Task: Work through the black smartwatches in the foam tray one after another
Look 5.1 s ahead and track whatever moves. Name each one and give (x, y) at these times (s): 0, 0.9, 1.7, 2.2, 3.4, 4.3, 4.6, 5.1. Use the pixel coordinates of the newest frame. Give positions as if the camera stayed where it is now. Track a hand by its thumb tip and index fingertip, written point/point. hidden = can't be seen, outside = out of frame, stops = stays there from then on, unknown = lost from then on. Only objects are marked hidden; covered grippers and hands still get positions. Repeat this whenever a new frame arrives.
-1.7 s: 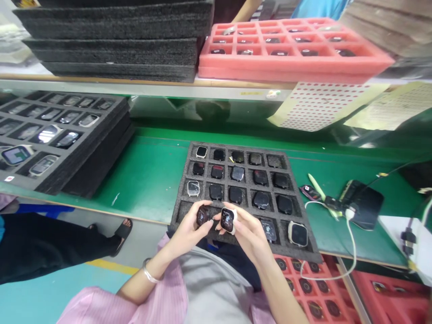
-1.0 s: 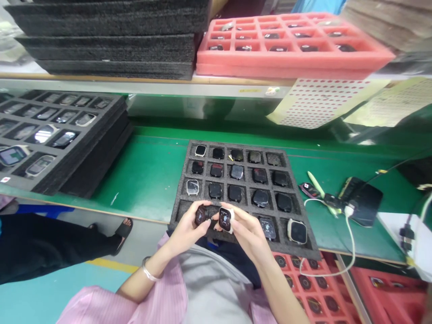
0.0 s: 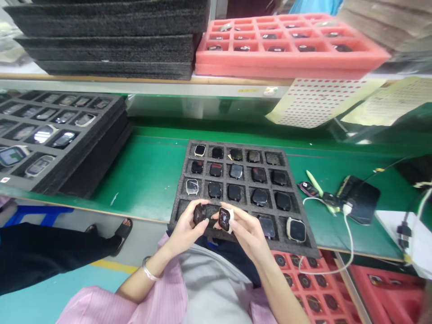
right hand: (230, 219)/(223, 204) (234, 216)/(228, 198) (230, 222)/(227, 207) (228, 224)/(225, 209) (229, 224)/(224, 207) (234, 217)/(226, 199) (234, 217)/(228, 197) (236, 216)/(230, 197)

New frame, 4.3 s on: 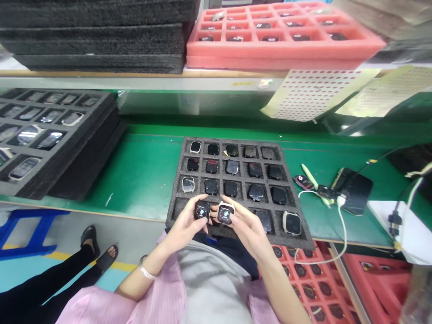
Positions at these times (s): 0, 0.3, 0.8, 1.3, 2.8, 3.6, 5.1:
black smartwatch: (202, 211) (204, 211) (204, 211) (203, 212) (179, 211) stops
silver-cased smartwatch: (225, 213) (226, 213) (225, 213) (225, 210) (263, 224) (248, 229) hidden
black smartwatch: hidden hidden hidden hidden (226, 227) (215, 221) hidden
left hand: (208, 218)/(207, 195) (204, 213)/(207, 195) (206, 213)/(208, 196) (205, 210)/(207, 195) (239, 229)/(235, 224) (226, 225)/(225, 206) unknown
right hand: (230, 213)/(222, 196) (230, 213)/(225, 194) (232, 212)/(226, 193) (231, 214)/(230, 190) (268, 229)/(259, 203) (256, 230)/(246, 211) unknown

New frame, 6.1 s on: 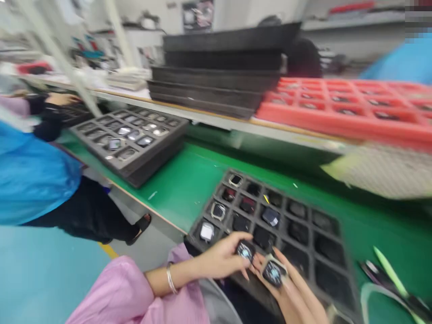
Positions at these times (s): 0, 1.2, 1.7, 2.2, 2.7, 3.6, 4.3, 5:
silver-cased smartwatch: hidden (272, 283) (276, 285) (280, 292) (281, 298) (280, 288) (277, 285) (274, 282)
black smartwatch: (246, 252) (239, 266) (243, 265) (244, 266) (245, 271) (248, 265) (246, 263) (244, 263)
left hand: (257, 269)/(256, 240) (249, 276)/(255, 257) (249, 276)/(257, 258) (252, 279)/(259, 262) (256, 282)/(257, 264) (255, 277)/(258, 253) (246, 263)/(254, 251) (251, 275)/(258, 258)

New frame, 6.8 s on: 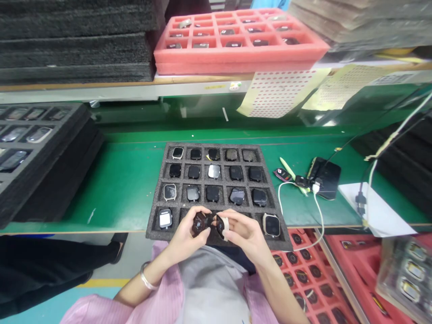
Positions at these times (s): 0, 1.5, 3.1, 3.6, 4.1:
silver-cased smartwatch: (221, 227) (224, 221) (228, 238) (229, 240) (227, 230)
left hand: (206, 229)/(209, 213) (202, 221)/(207, 207) unknown
right hand: (224, 232)/(219, 215) (228, 219)/(223, 202) (230, 254)/(222, 223) (232, 260)/(222, 224) (227, 239)/(224, 219)

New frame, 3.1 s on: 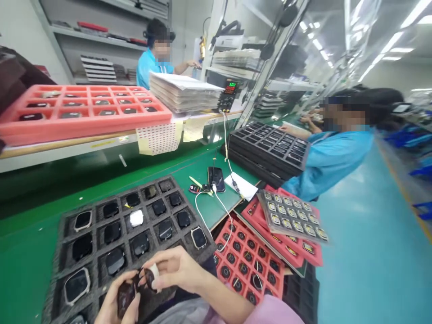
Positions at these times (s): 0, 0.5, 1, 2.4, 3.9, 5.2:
silver-cased smartwatch: (151, 278) (152, 279) (150, 270) (146, 271) (153, 260) (143, 275)
black smartwatch: hidden hidden (127, 289) (120, 290) (121, 283) (105, 298)
silver-cased smartwatch: (198, 238) (198, 238) (198, 238) (198, 238) (198, 238) (193, 230)
right hand: (154, 295)/(144, 266) (157, 300)/(145, 267) (150, 281)/(143, 261) (145, 280)/(138, 262) (148, 260)/(144, 241) (187, 232)/(186, 226)

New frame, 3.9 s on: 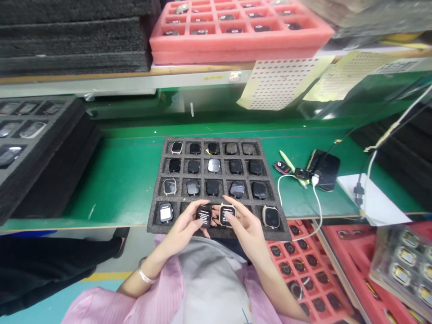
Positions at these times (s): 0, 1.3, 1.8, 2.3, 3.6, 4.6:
silver-cased smartwatch: (227, 215) (216, 221) stops
black smartwatch: (204, 215) (194, 216) stops
black smartwatch: hidden (243, 218) (243, 218) (243, 227) stops
silver-cased smartwatch: (271, 217) (270, 215) (265, 221) (298, 237) (275, 229) (270, 233)
left hand: (204, 219)/(209, 201) (198, 216)/(201, 201) (200, 228)/(199, 201) (245, 226)/(242, 220) (259, 233)/(257, 212) (252, 233)/(255, 214)
right hand: (227, 214)/(224, 196) (271, 214)/(269, 207) (262, 219)/(263, 211) (309, 238)/(305, 236) (302, 239)/(290, 218) (288, 242)/(282, 222)

